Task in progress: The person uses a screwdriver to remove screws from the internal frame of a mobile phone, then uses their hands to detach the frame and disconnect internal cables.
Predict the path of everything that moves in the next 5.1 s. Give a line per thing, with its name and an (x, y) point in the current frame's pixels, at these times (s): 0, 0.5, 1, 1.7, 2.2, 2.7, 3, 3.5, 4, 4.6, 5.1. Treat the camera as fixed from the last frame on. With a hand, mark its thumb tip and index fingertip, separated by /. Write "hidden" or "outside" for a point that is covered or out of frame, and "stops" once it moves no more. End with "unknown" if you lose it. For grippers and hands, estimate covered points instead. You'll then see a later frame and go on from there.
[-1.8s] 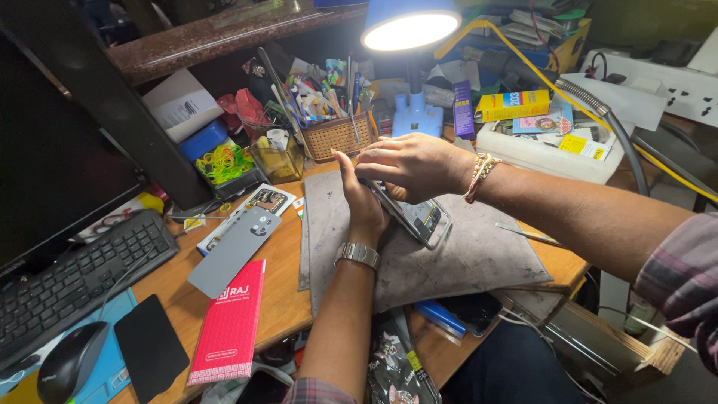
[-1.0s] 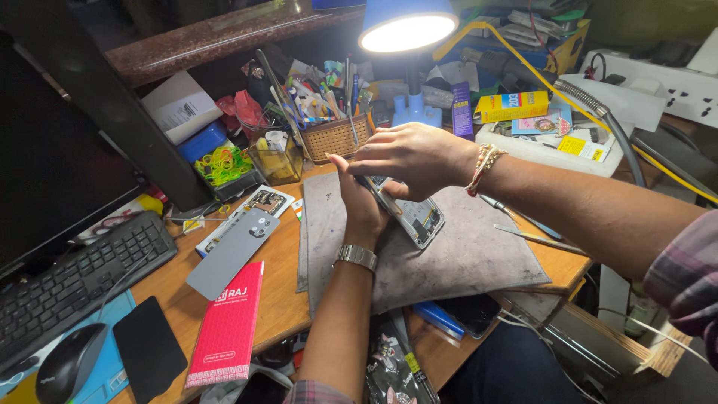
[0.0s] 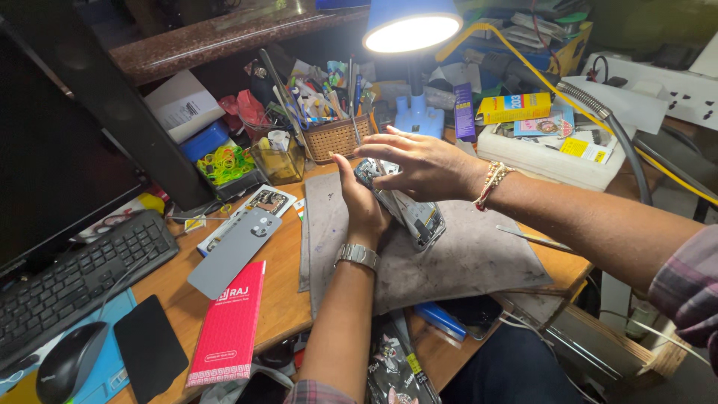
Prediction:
opened smartphone with exposed battery: (406, 208) (407, 208) (407, 208) (402, 199) (400, 196) (398, 196) (397, 200) (392, 205) (385, 240) (382, 260) (391, 268)
phone internal frame with black plate: (401, 202) (403, 204) (405, 204) (410, 195) (480, 166) (495, 178) (482, 182) (361, 148) (463, 214) (450, 236) (426, 181)
left hand: (331, 157)/(373, 136) (330, 158)/(372, 137) (332, 159)/(378, 141) (333, 160)/(388, 144) (331, 159)/(390, 143) (330, 156)/(393, 144) (331, 158)/(389, 151) (339, 163)/(372, 159) (360, 174)/(400, 185) (350, 196)/(394, 205) (347, 212)/(383, 210)
right hand: (394, 189)/(384, 188) (394, 189)/(382, 188) (396, 193)/(379, 192) (400, 176)/(387, 167) (458, 130)/(459, 124) (468, 155)/(471, 136) (462, 145)/(456, 138) (361, 111)/(365, 106) (436, 189)/(435, 174) (441, 200)/(426, 172) (395, 167)/(404, 170)

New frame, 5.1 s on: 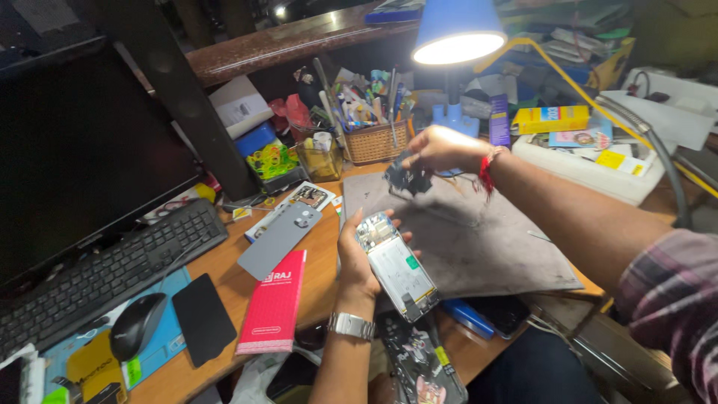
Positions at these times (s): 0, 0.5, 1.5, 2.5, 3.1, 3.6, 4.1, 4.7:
opened smartphone with exposed battery: (396, 266) (424, 277) (408, 210) (407, 195) (411, 195) stops
phone internal frame with black plate: (432, 182) (414, 179) (362, 201) stops
left hand: (355, 210)/(390, 209) (378, 222)/(411, 219) (380, 159)/(409, 169) (366, 153)/(409, 154) (369, 155)/(406, 154) (371, 155)/(410, 153) (375, 156)/(416, 156) (374, 154)/(421, 152)
right hand: (403, 168)/(412, 171) (390, 177)/(388, 176) (432, 209)/(430, 192) (420, 177)/(419, 170) (419, 178)/(418, 171) (423, 176)/(421, 170) (425, 174)/(421, 168) (424, 171)/(430, 166)

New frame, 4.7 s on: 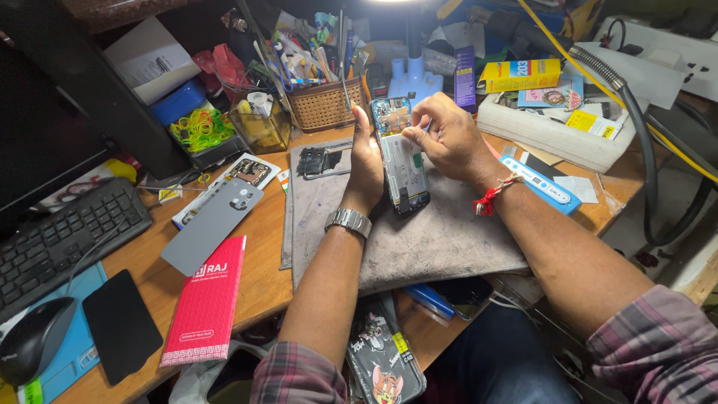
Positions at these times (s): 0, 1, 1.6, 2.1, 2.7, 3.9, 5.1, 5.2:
opened smartphone with exposed battery: (401, 156) (387, 127) (387, 129) (387, 129) (388, 130) (400, 141) (402, 148) (403, 149)
left hand: (353, 110)/(407, 108) (382, 127)/(386, 118) (386, 127)/(384, 114) (384, 127)/(383, 112) (387, 127)/(384, 112) (392, 124)/(400, 123) (392, 128)/(401, 131) (391, 129)/(401, 132)
right hand: (411, 130)/(417, 124) (420, 132)/(411, 131) (419, 136)/(411, 131) (419, 136)/(410, 131) (420, 138)/(411, 132) (416, 135)/(423, 137) stops

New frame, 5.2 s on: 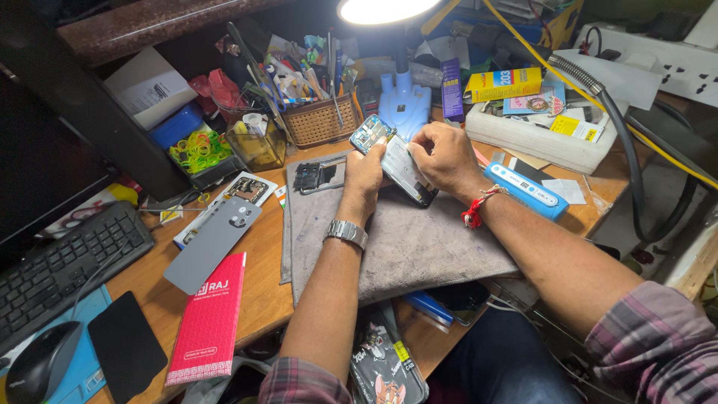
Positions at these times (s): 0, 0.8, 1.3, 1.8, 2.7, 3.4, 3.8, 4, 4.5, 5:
opened smartphone with exposed battery: (394, 159) (397, 162) (397, 162) (393, 160) (395, 159) (378, 149) (384, 152) (383, 151) (390, 155) (379, 150)
left hand: (382, 141)/(391, 144) (383, 142)/(393, 146) (384, 142)/(394, 145) (380, 142)/(389, 144) (384, 141)/(392, 148) (358, 136)/(366, 136) (366, 137)/(377, 141) (366, 136)/(377, 140) (372, 138)/(380, 141) (360, 136)/(367, 136)

